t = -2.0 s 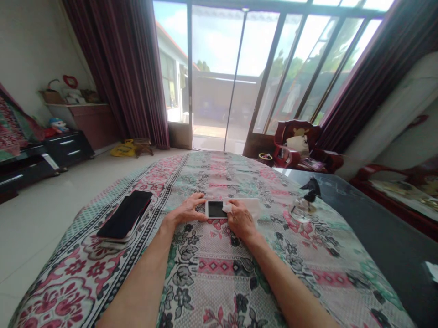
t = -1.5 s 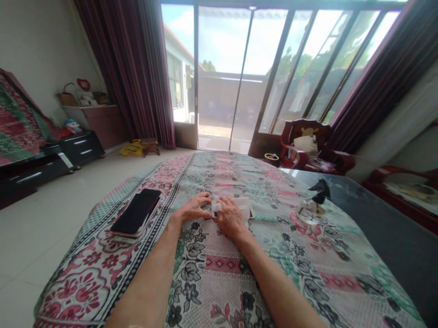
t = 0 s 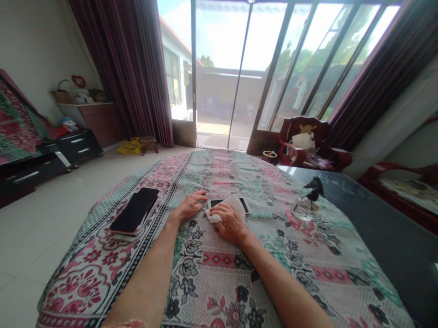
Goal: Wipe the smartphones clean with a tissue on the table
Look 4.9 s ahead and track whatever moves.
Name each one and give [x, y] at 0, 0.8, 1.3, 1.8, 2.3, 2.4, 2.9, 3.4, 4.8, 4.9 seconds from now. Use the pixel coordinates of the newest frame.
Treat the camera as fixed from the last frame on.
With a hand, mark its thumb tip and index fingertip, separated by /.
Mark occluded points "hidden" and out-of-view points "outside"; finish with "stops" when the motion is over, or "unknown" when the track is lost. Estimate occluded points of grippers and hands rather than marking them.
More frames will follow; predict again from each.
white tissue: [231, 205] [249, 212] [245, 208] [243, 209] [243, 207] [245, 207] [258, 212] [243, 211] stops
white smartphone: [224, 206] [225, 210] [219, 209] [217, 209] [217, 208] [218, 208] [227, 210] [217, 209] stops
left hand: [200, 205]/[209, 202] [210, 220]/[215, 199] stops
right hand: [214, 220]/[208, 217] [237, 210]/[232, 207] [224, 217]/[219, 205] [222, 217]/[217, 204] [221, 217]/[216, 205] [224, 215]/[220, 204] [236, 210]/[236, 200] [216, 218]/[216, 206] stops

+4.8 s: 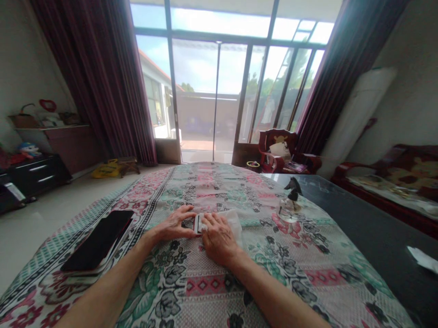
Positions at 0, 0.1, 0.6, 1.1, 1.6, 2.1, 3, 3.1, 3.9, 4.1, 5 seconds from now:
white tissue: [229, 220] [229, 220] [241, 221] [240, 219] [242, 220] [228, 220] [232, 220] stops
white smartphone: [201, 224] [200, 224] [209, 223] [208, 223] [210, 223] [214, 223] stops
right hand: [204, 229]/[201, 219] [202, 231]/[198, 221] [217, 222]/[216, 215] [216, 223]/[211, 216] [222, 223]/[214, 222] [231, 217]/[227, 219] [233, 218]/[235, 221] stops

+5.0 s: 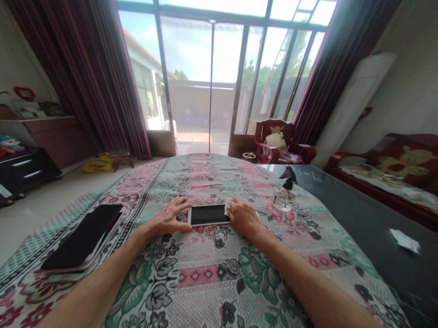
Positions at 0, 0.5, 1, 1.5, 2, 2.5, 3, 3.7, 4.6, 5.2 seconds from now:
white tissue: [227, 210] [228, 215] [229, 215] [235, 219] [231, 218] [218, 220] [222, 223] [220, 223] [222, 228] [234, 225]
right hand: [228, 208]/[229, 212] [231, 214]/[231, 218] [232, 215]/[233, 222] [237, 222]/[232, 224] [235, 223]/[231, 226] [225, 230]/[215, 228] [229, 228]/[219, 227] [224, 223]/[217, 226] [229, 226]/[218, 231] [241, 223]/[231, 229]

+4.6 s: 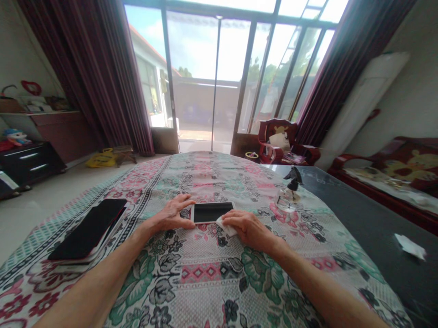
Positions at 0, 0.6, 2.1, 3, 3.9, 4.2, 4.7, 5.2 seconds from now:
white tissue: [226, 226] [237, 224] [207, 226] [206, 212] [208, 209] [198, 212] stops
white smartphone: [212, 212] [213, 212] [208, 212] [199, 214] [201, 213] [213, 211] stops
right hand: [232, 225]/[221, 229] [244, 222]/[235, 228] [211, 223]/[205, 224] [208, 209]/[208, 214] [210, 207]/[209, 207] [200, 213]/[197, 211] [199, 213]/[196, 210] [203, 212]/[198, 209]

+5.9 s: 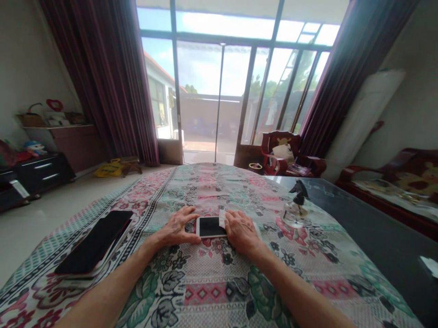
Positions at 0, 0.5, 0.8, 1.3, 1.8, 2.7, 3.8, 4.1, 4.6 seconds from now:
white tissue: [224, 219] [228, 220] [229, 220] [226, 221] [234, 224] [226, 226] stops
right hand: [226, 219]/[224, 218] [216, 226]/[212, 221] [219, 224]/[215, 218] [231, 223]/[225, 218] [238, 223]/[234, 221] [231, 228]/[225, 225] [234, 225]/[229, 222] stops

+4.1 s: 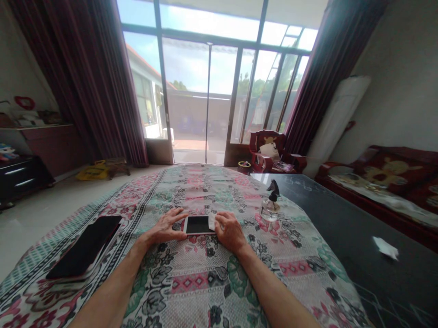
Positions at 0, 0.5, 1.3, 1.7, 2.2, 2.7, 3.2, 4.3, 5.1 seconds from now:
right hand: [217, 222]/[213, 219] [217, 222]/[213, 218] [217, 221]/[213, 218] [217, 221]/[213, 219] [219, 230]/[216, 224] [219, 224]/[214, 223] [219, 229]/[215, 220] [196, 234]/[192, 230] [205, 225]/[202, 223]

